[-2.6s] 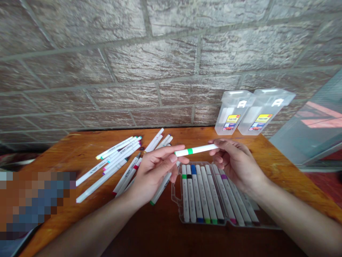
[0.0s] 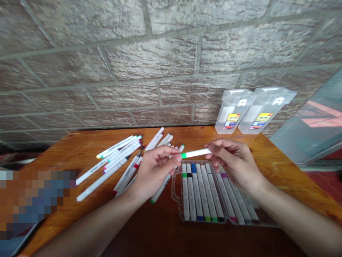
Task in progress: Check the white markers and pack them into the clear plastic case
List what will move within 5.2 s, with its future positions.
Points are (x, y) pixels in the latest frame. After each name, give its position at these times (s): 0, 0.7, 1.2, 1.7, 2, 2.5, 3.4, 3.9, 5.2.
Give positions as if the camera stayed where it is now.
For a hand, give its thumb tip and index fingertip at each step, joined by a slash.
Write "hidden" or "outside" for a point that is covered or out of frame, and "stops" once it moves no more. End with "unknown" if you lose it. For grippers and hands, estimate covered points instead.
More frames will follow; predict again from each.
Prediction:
white marker with green band: (193, 153) (197, 164) (198, 164) (197, 165) (196, 163) (192, 157) (187, 153) (187, 152) (191, 149)
left hand: (185, 157)/(182, 158) (189, 168)/(190, 167) (188, 171)/(191, 169) (190, 170)/(191, 167) (188, 166)/(189, 166) (182, 153)/(183, 159) (173, 148)/(172, 159) (172, 148)/(173, 158) (171, 146)/(180, 147)
right hand: (208, 146)/(206, 150) (193, 167)/(198, 165) (192, 167)/(199, 167) (193, 168)/(197, 166) (193, 166)/(194, 166) (196, 160)/(196, 158) (205, 151)/(201, 150) (208, 148)/(203, 146) (210, 141)/(206, 143)

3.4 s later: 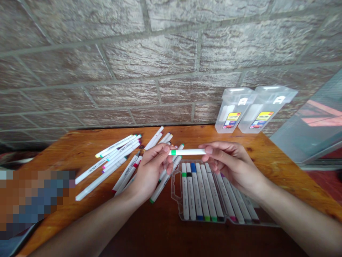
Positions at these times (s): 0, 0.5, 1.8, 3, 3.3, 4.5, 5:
white marker with green band: (186, 152) (187, 151) (191, 148) (196, 149) (195, 149) (196, 161) (198, 166)
left hand: (173, 147)/(172, 158) (172, 147)/(173, 157) (171, 144)/(180, 146) (176, 157)/(188, 150) (177, 152)/(186, 147) (189, 165)/(189, 163) (188, 170)/(191, 167)
right hand: (205, 150)/(201, 149) (208, 147)/(203, 145) (211, 140)/(206, 142) (212, 139)/(208, 140) (213, 138)/(210, 140) (194, 165)/(195, 164) (192, 169)/(198, 169)

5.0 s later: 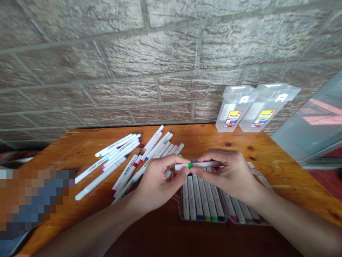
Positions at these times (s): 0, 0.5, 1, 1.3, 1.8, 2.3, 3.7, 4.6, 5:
white marker with green band: (198, 165) (198, 165) (197, 164) (195, 160) (190, 152) (189, 150) (194, 148) (196, 150) (196, 150)
left hand: (188, 169)/(191, 167) (188, 168)/(190, 167) (190, 167)/(191, 166) (186, 159)/(188, 159) (177, 149)/(182, 151) (174, 147)/(180, 148) (172, 149)/(182, 146) (186, 160)/(190, 145) (181, 156)/(189, 148)
right hand: (192, 169)/(198, 168) (192, 169)/(197, 170) (194, 168)/(194, 167) (196, 162)/(194, 160) (204, 149)/(200, 149) (209, 145)/(203, 144) (213, 139)/(207, 140) (210, 139)/(211, 145) (210, 139)/(211, 147)

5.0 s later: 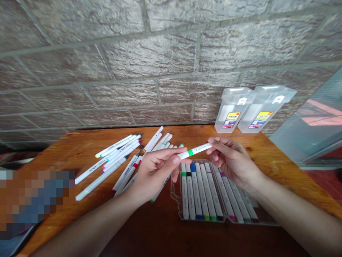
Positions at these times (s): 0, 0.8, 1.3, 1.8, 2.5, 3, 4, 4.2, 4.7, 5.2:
white marker with green band: (196, 151) (193, 150) (192, 152) (195, 161) (197, 165) (196, 163) (181, 154) (179, 152) stops
left hand: (181, 157)/(188, 148) (183, 154)/(185, 150) (184, 155)/(183, 155) (187, 164)/(185, 162) (190, 170)/(192, 167) (187, 163)/(188, 163) (172, 146)/(171, 151) (169, 144)/(168, 148) stops
right hand: (209, 140)/(210, 147) (210, 140)/(211, 147) (207, 144)/(209, 149) (193, 164)/(195, 163) (190, 170)/(196, 170) (192, 168)/(193, 166) (194, 160)/(191, 159) (195, 160)/(191, 157) (198, 158)/(190, 154) (199, 160)/(190, 155)

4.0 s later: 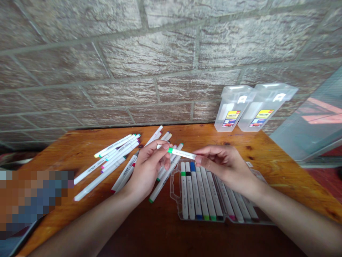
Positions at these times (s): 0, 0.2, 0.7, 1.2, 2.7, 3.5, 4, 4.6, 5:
white marker with green band: (181, 153) (178, 151) (178, 151) (178, 151) (178, 152) (176, 151) (175, 154) (181, 158) (191, 179)
left hand: (171, 146)/(170, 151) (168, 144)/(167, 147) (167, 143)/(166, 147) (168, 143)/(166, 147) (168, 143)/(167, 146) (166, 141)/(170, 143) (164, 141)/(170, 143) (177, 152)/(183, 149) (190, 183)/(204, 169)
right hand: (194, 160)/(190, 158) (195, 160)/(190, 157) (197, 158)/(189, 154) (198, 159)/(189, 154) (198, 158)/(190, 155) (192, 166)/(189, 163) (189, 173)/(184, 170) (189, 171)/(187, 172) (191, 172)/(185, 169)

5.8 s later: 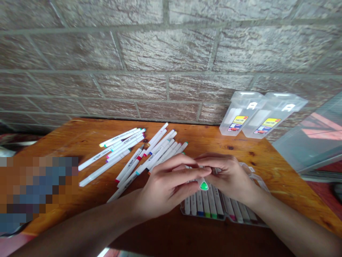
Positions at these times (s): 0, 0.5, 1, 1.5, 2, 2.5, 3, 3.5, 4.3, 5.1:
white marker with green band: (203, 183) (190, 163) (194, 180) (200, 175) (202, 173) (203, 175) (204, 186) (203, 185) (229, 164) (257, 193)
left hand: (200, 184)/(216, 173) (195, 158)/(194, 166) (200, 163)/(201, 176) (200, 161)/(207, 180) (200, 162)/(202, 185) (200, 162)/(203, 186) (206, 173)/(202, 186) (208, 181)/(208, 185) (210, 182)/(205, 183) (272, 243)/(276, 231)
right hand: (197, 171)/(189, 169) (198, 175)/(194, 177) (202, 170)/(188, 155) (200, 167)/(192, 165) (199, 169)/(190, 167) (199, 169)/(190, 168) (201, 168)/(192, 164) (204, 161)/(195, 146) (230, 142)/(223, 134) (245, 170)/(245, 167)

